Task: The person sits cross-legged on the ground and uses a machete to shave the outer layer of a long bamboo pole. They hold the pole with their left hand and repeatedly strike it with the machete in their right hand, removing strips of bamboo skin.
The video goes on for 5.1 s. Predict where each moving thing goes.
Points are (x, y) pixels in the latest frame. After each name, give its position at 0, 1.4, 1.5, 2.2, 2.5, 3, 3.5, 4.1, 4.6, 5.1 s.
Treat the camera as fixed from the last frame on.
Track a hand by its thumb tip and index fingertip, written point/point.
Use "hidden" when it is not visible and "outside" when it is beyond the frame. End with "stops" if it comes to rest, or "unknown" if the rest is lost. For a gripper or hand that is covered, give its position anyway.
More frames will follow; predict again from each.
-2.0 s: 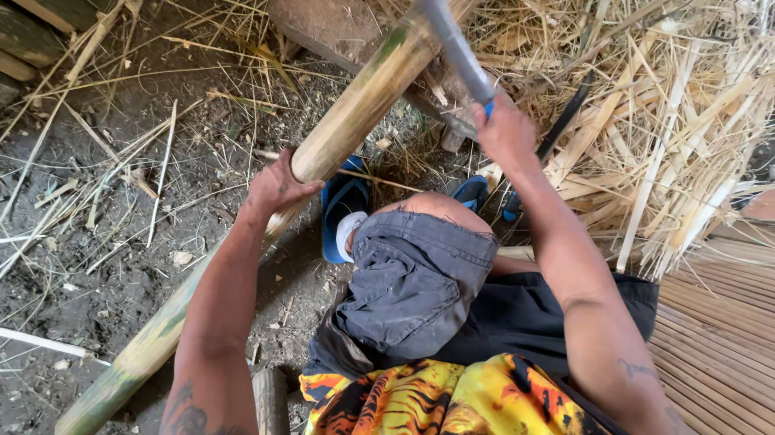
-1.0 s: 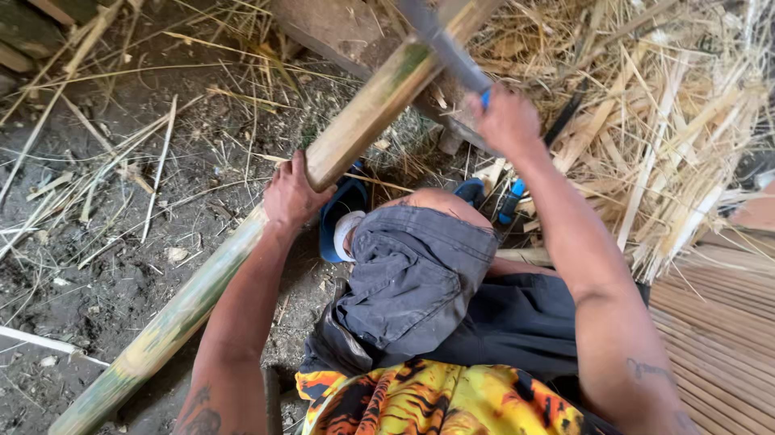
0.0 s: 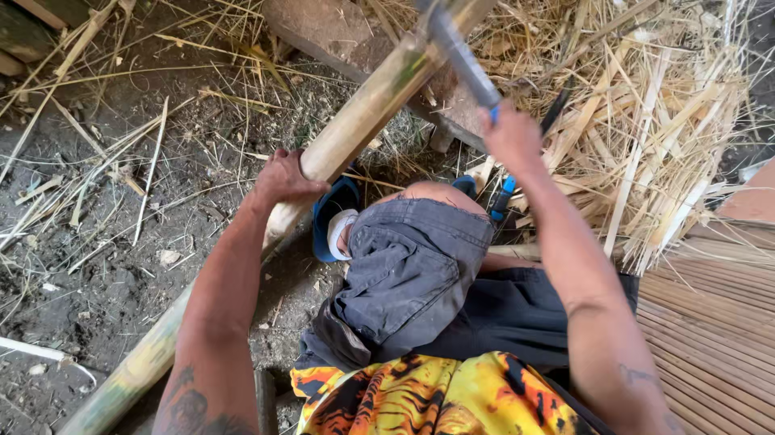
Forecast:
long bamboo pole: (293, 199) (310, 167) (310, 169) (300, 182) (291, 192) (293, 168) (292, 167) (281, 182) (278, 182) (288, 190)
machete with blue handle: (466, 66) (446, 52) (407, 93) (388, 101) (441, 67) (520, 38) (407, 72) (388, 123) (367, 135) (368, 143)
left hand: (323, 193)/(300, 155) (330, 182)/(295, 147) (330, 183)/(298, 142) (330, 184)/(295, 142) (332, 182)/(300, 152) (321, 182)/(287, 148) (319, 181)/(280, 135) (314, 180)/(280, 142) (320, 180)/(279, 138) (325, 193)/(285, 147)
right hand: (481, 113)/(499, 118) (465, 97)/(486, 99) (435, 130)/(460, 127) (417, 142)/(440, 137) (457, 112)/(473, 106) (525, 88)/(539, 101) (426, 124)/(447, 123) (426, 151)/(447, 139) (407, 160)/(431, 145) (414, 155)/(438, 144)

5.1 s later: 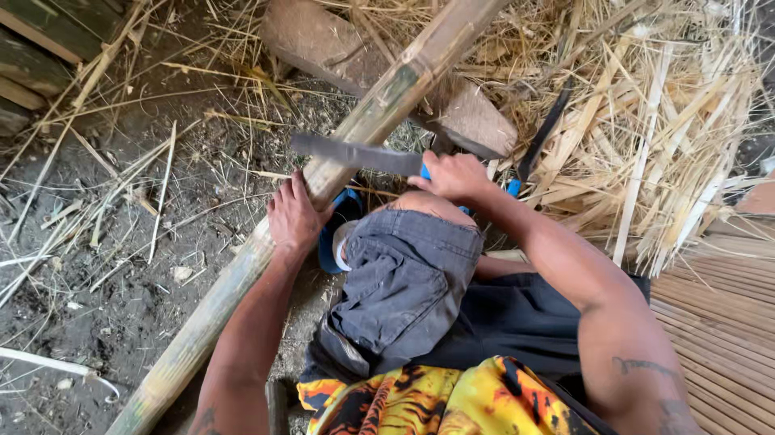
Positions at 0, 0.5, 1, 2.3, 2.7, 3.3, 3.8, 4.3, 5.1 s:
long bamboo pole: (297, 208) (299, 209) (298, 209) (285, 201) (294, 186) (333, 130) (258, 225) (282, 223) (282, 222)
machete with blue handle: (373, 158) (391, 155) (411, 114) (416, 73) (507, 63) (475, 182) (440, 100) (474, 89) (483, 75)
left hand: (333, 209)/(293, 167) (333, 209)/(295, 169) (337, 210)/(298, 170) (322, 193)/(285, 158) (323, 191)/(289, 151) (353, 148)/(330, 84) (258, 259)/(235, 200) (326, 222)/(291, 170) (328, 215)/(293, 176)
right hand: (419, 168)/(443, 155) (437, 175)/(458, 154) (441, 152)/(470, 145) (440, 128)/(458, 121) (485, 112)/(493, 122) (468, 167)/(470, 179) (445, 160)/(463, 151) (475, 142)/(494, 131) (489, 115)/(503, 125)

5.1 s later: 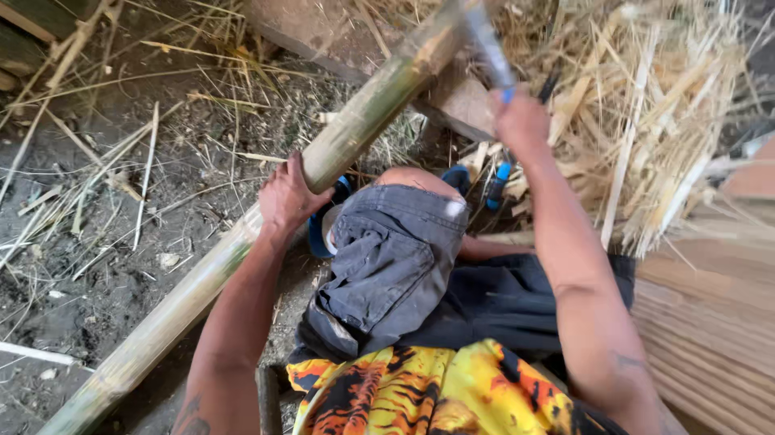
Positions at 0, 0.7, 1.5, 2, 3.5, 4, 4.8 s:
long bamboo pole: (288, 199) (290, 194) (285, 193) (293, 190) (308, 201) (305, 196) (310, 204)
machete with blue handle: (490, 51) (414, 87) (428, 60) (490, 55) (456, 79) (488, 63) (605, 37)
left hand: (334, 192)/(299, 153) (334, 187)/(300, 151) (330, 184)/(296, 152) (332, 182)/(300, 146) (349, 202)/(317, 155) (351, 201)/(320, 153) (351, 209)/(319, 163)
right hand: (496, 92)/(509, 103) (439, 132)/(458, 120) (444, 125)/(462, 113) (504, 98)/(528, 92) (480, 129)/(494, 122) (510, 116)/(532, 115) (594, 68)/(601, 91)

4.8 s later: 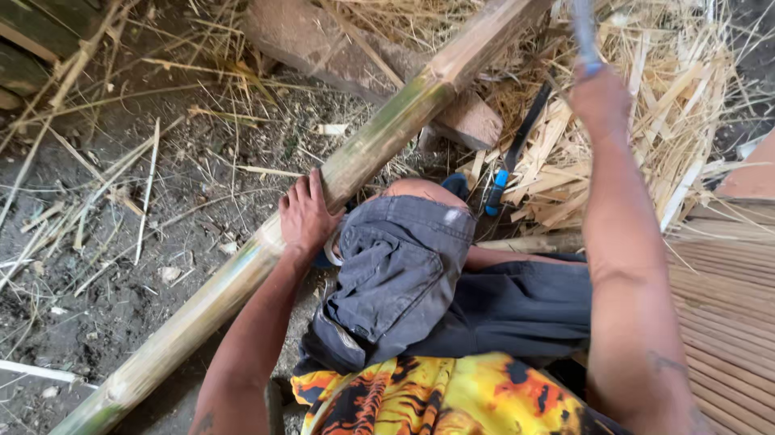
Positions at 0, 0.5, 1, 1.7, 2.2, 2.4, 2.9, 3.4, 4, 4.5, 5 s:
long bamboo pole: (303, 208) (291, 201) (288, 197) (289, 195) (282, 192) (283, 198) (288, 198) (284, 202) (284, 195) (270, 181) (279, 189)
machete with blue handle: (586, 36) (385, 156) (498, 65) (498, 60) (439, 76) (433, 110) (504, 73) (463, 78) (498, 59) (449, 62) (510, 51)
left hand: (343, 211)/(310, 167) (333, 198)/(300, 156) (336, 195)/(305, 155) (326, 189)/(296, 148) (325, 188)/(299, 152) (324, 190)/(298, 155) (322, 193)/(295, 145) (330, 198)/(298, 157) (326, 187)/(291, 148) stops
right hand: (577, 66)/(585, 89) (428, 180)/(448, 161) (503, 111)/(519, 118) (494, 90)/(509, 102) (458, 132)/(474, 131) (467, 145)/(486, 144) (504, 113)/(521, 121) (480, 119)/(490, 123) (498, 88)/(508, 104) (456, 114)/(478, 109) (511, 82)/(519, 96)

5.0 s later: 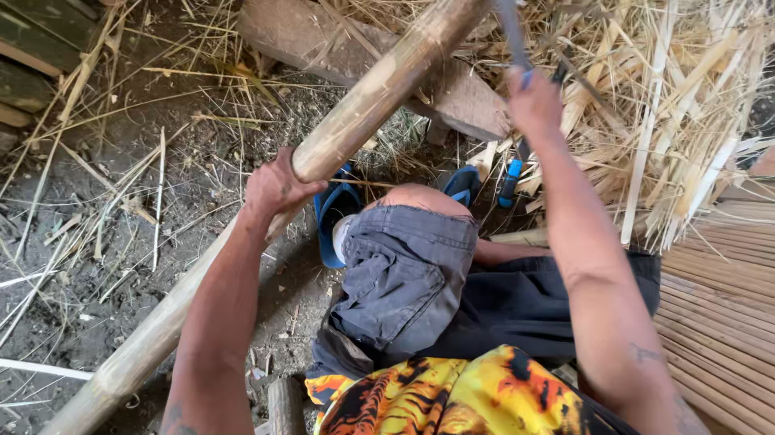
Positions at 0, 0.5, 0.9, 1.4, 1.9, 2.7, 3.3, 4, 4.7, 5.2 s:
long bamboo pole: (281, 196) (287, 199) (283, 205) (275, 204) (270, 201) (264, 202) (280, 205) (282, 207) (278, 203) (278, 199)
machete with blue handle: (513, 36) (491, 61) (507, 56) (501, 49) (457, 65) (422, 76) (480, 54) (460, 57) (448, 76) (375, 152)
left hand: (324, 188)/(288, 153) (336, 209)/(302, 152) (333, 202)/(293, 155) (329, 193)/(289, 150) (326, 197)/(289, 155) (320, 193)/(293, 157) (326, 202)/(304, 159) (332, 205)/(297, 159) (328, 198)/(294, 162) (326, 190)/(293, 153)
right hand: (516, 69)/(525, 83) (500, 115)/(520, 108) (509, 88)/(518, 103) (504, 84)/(518, 91) (474, 104)/(490, 103) (449, 122)/(473, 116) (492, 104)/(512, 103) (480, 106)/(504, 107) (482, 120)/(502, 115) (426, 179)/(448, 158)

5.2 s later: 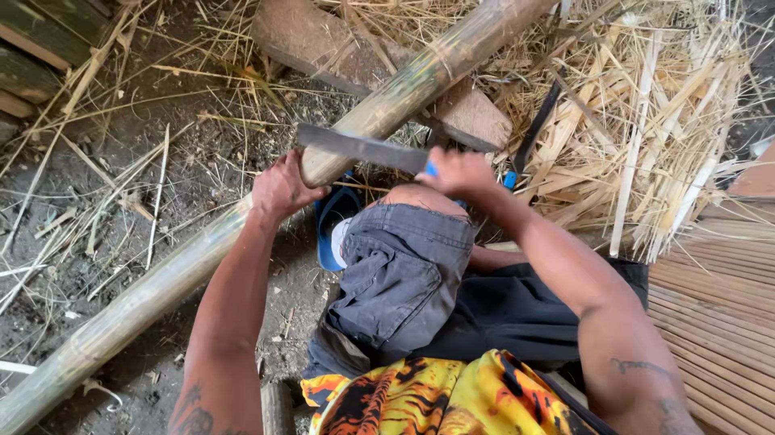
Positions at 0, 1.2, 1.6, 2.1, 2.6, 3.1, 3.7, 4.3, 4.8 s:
long bamboo pole: (279, 193) (278, 194) (277, 192) (277, 192) (278, 183) (286, 178) (288, 180) (284, 172) (255, 158)
machete with blue handle: (378, 151) (560, 43) (374, 133) (409, 121) (385, 129) (575, 108) (570, 125) (570, 125) hidden
left hand: (328, 187)/(296, 149) (327, 190)/(300, 142) (326, 185)/(291, 139) (327, 183)/(291, 140) (328, 175)/(290, 137) (331, 173)/(292, 129) (335, 172)/(303, 125) (343, 162)/(308, 111) (233, 207)/(222, 211)
right hand: (426, 180)/(447, 161) (543, 80)/(553, 95) (421, 161)/(445, 147) (448, 147)/(472, 138) (437, 148)/(455, 136) (538, 148)/(548, 159) (454, 137)/(461, 136) (537, 124)/(519, 135) (367, 132)/(347, 76)

